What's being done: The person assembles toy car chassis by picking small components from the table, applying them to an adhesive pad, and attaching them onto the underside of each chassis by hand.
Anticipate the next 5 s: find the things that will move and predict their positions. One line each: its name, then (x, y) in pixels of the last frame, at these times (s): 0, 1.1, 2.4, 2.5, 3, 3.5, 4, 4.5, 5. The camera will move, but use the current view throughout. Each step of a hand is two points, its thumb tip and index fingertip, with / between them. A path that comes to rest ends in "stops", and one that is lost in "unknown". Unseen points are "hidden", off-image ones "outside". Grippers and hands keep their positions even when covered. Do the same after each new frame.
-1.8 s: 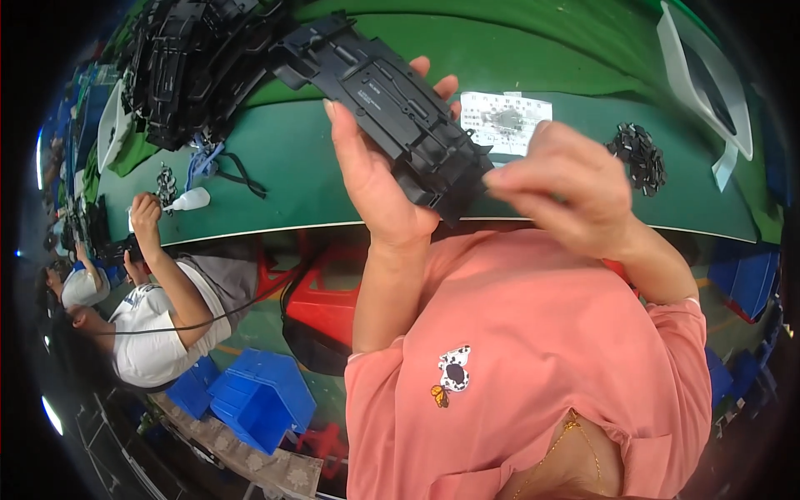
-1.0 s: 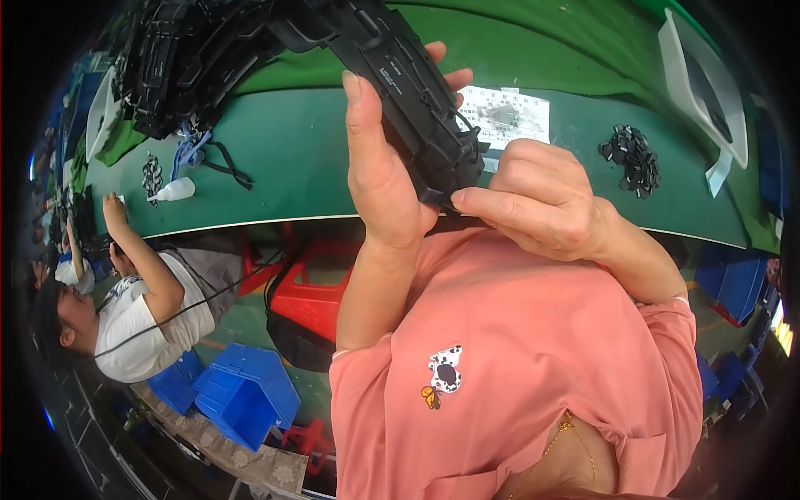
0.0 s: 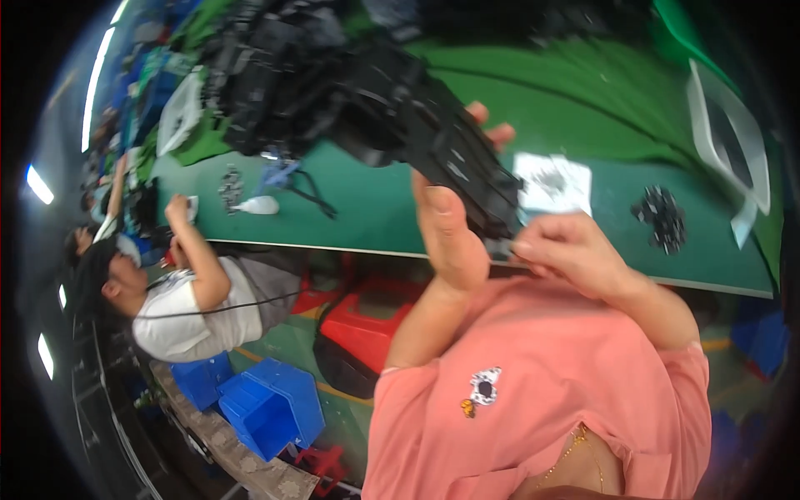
black toy car chassis: hidden outside (561, 178) (564, 186) (508, 180) (520, 189) (502, 175) (463, 184) (452, 183)
small black plastic component: hidden hidden hidden hidden hidden (646, 196) (667, 199) (599, 199) (575, 188)
left hand: (419, 197)/(447, 110) (252, 40)/(271, 23) (516, 133)/(586, 154) (529, 141)/(595, 167) (429, 168)/(488, 142) (445, 174)/(499, 149) (423, 171)/(477, 140) (399, 186)/(450, 148) (393, 189)/(443, 151)
right hand: (518, 243)/(519, 263) (573, 21)/(565, 9) (628, 115)/(617, 125) (625, 120)/(618, 131) (683, 228)/(680, 222) (648, 217)/(647, 209) (677, 202)/(668, 198) (611, 195)/(603, 196) (589, 193)/(584, 176)

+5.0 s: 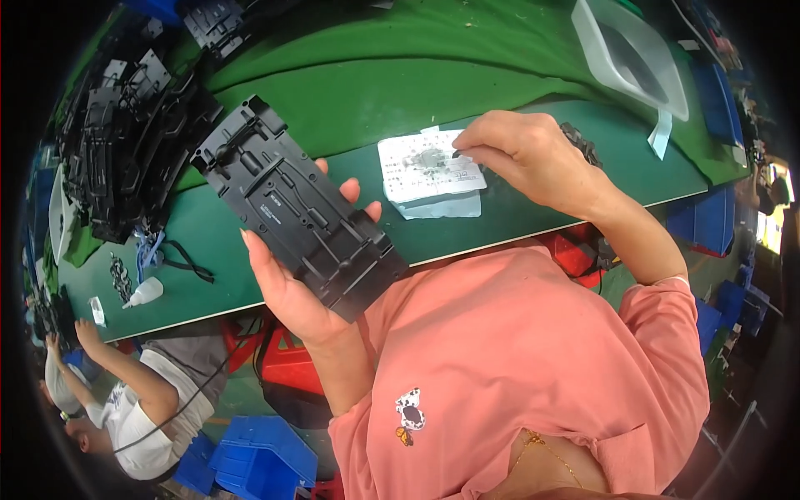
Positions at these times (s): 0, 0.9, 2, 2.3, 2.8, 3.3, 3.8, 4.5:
black toy car chassis: (300, 207) hidden (313, 179) (306, 179) (308, 178) (300, 186) (316, 240) (321, 187)
small black plastic component: (456, 154) (423, 160) (442, 153) (432, 202) (425, 214) (412, 221) (418, 227) hidden
right hand: (475, 154)/(464, 136) (444, 163)/(443, 154) (460, 150)/(454, 147) (464, 199)/(453, 192) (459, 215)/(447, 208) (457, 234)/(440, 219) (434, 236)/(432, 252) (559, 166)/(562, 156)

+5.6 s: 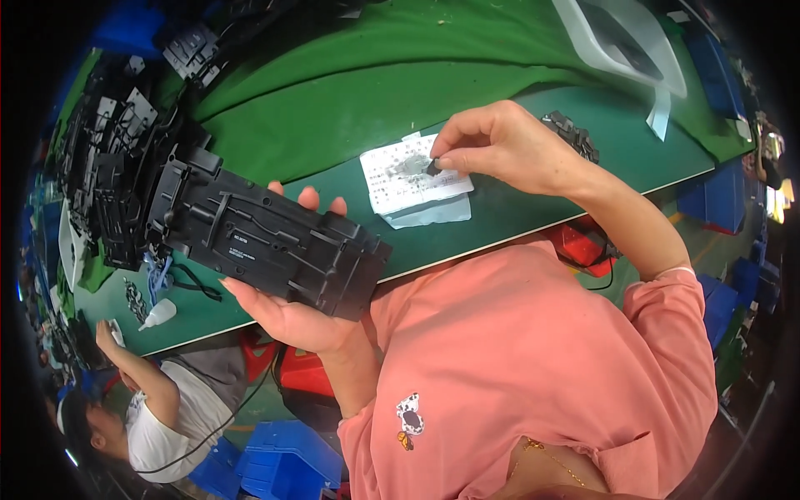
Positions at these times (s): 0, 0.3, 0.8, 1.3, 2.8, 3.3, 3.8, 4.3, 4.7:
black toy car chassis: (265, 237) (260, 243) (263, 240) (262, 226) (292, 178) (274, 180) (229, 194) (124, 193) (74, 141)
small black plastic component: (434, 167) (418, 156) (410, 167) (410, 159) (373, 266) (362, 270) (360, 261) hidden hidden
left hand: (219, 294)/(236, 203) (218, 299)/(233, 208) (224, 293)/(241, 206) (221, 271)/(238, 193) (218, 239)/(275, 133) (208, 263)/(256, 140) (212, 321)/(219, 158) (83, 233)/(87, 176) (48, 181)/(57, 152)
right hand: (450, 164)/(440, 157) (444, 159)/(438, 150) (441, 169)/(437, 162) (425, 154)/(431, 153) (414, 261)/(396, 256) (403, 259)/(382, 254) (370, 254)/(385, 268) (457, 202)/(455, 222) (457, 193)/(454, 214)

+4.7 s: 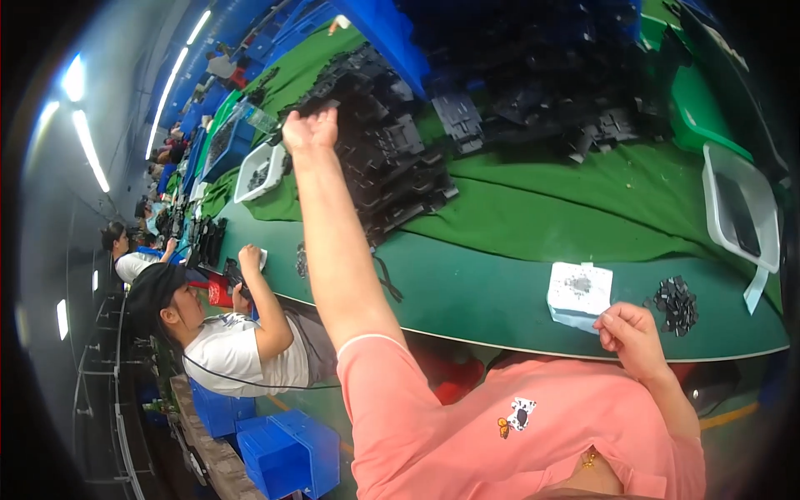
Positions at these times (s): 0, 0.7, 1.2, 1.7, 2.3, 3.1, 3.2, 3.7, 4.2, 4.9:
black toy car chassis: (328, 100) (331, 93) (339, 83) (339, 83) hidden hidden hidden hidden hidden hidden
black toy car chassis: (458, 117) (458, 117) (458, 117) (449, 101) (598, 272) (564, 271) (564, 275) (543, 279) (531, 283) (513, 294)
left hand: (292, 110)/(307, 95) (306, 117)/(313, 109) (436, 95)/(420, 92) (438, 92)/(432, 91) (556, 273)/(566, 249) (478, 274)/(518, 229) (467, 262)/(508, 211) (455, 262)/(507, 223) (444, 271)/(500, 230) (436, 281)/(491, 241)
right hand: (600, 310)/(592, 323) (610, 320)/(601, 330) (603, 326)/(595, 332) (615, 329)/(608, 334) (642, 305)/(666, 241) (611, 299)/(599, 295) (604, 313)/(590, 310) (658, 312)/(661, 303) (655, 310)/(652, 304) (655, 311)/(652, 304)

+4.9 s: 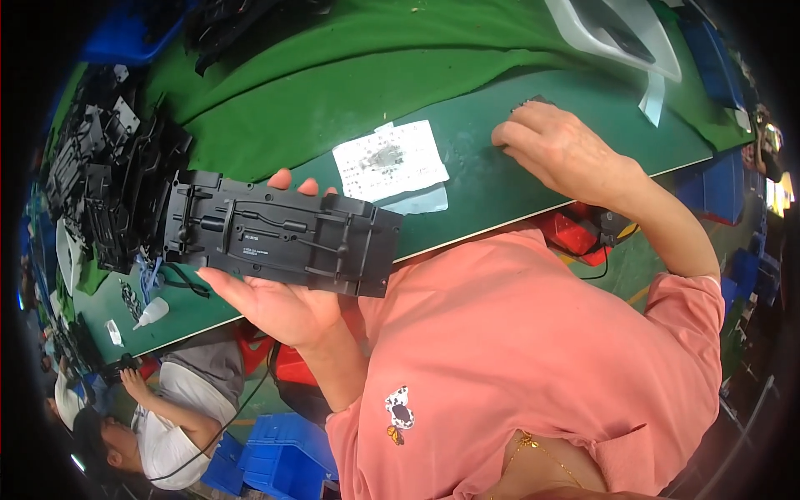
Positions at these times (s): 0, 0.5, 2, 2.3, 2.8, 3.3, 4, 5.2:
black toy car chassis: (281, 235) (272, 244) (268, 246) (269, 247) (268, 246) (272, 230) (277, 224) (270, 216)
small black plastic component: hidden (481, 157) (394, 150) (390, 152) (393, 140) (400, 157) (398, 205) (396, 220)
left hand: (200, 276)/(231, 182) (197, 289)/(218, 200) (203, 290)/(225, 205) (203, 292)/(224, 207) (199, 293)/(224, 205) (194, 273)/(226, 182) (193, 271)/(238, 169) (192, 274)/(257, 157)
right hand: (519, 149)/(511, 142) (497, 162)/(486, 151) (418, 150)/(416, 146) (408, 150)/(411, 143) (413, 139)/(416, 132) (411, 150)/(419, 155) (443, 205)/(421, 198) (441, 222)/(417, 218)

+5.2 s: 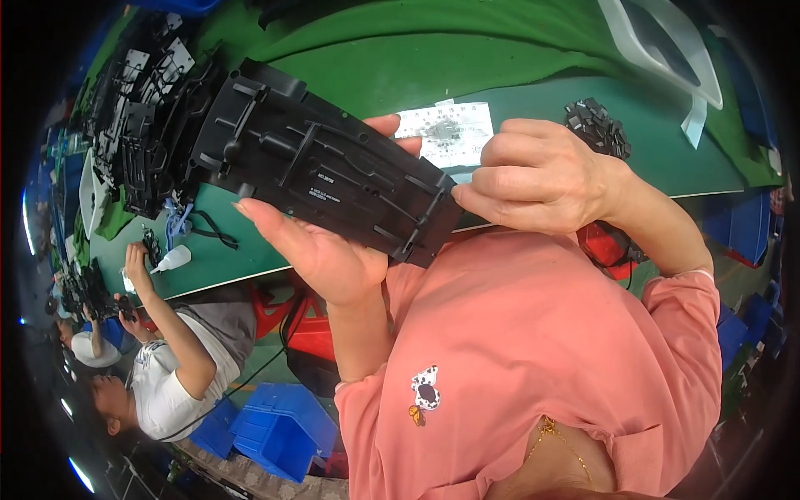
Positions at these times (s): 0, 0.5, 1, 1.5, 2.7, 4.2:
black toy car chassis: (328, 166) (315, 231) (323, 225) (318, 177) (317, 165) (295, 161)
small black plastic component: (451, 191) (450, 180) (452, 171) hidden hidden hidden
small black plastic component: hidden hidden hidden (593, 102) (503, 95) (457, 125)
left hand: (231, 215)/(321, 107) (235, 326)/(231, 163) (247, 328)/(250, 161) (224, 216)/(260, 124) (224, 196)/(269, 106) (235, 181)/(265, 110)
right hand: (493, 202)/(473, 192) (466, 185)/(462, 194) (460, 178)/(456, 190) (606, 106)/(604, 99) (521, 103)/(504, 93) (470, 118)/(475, 126)

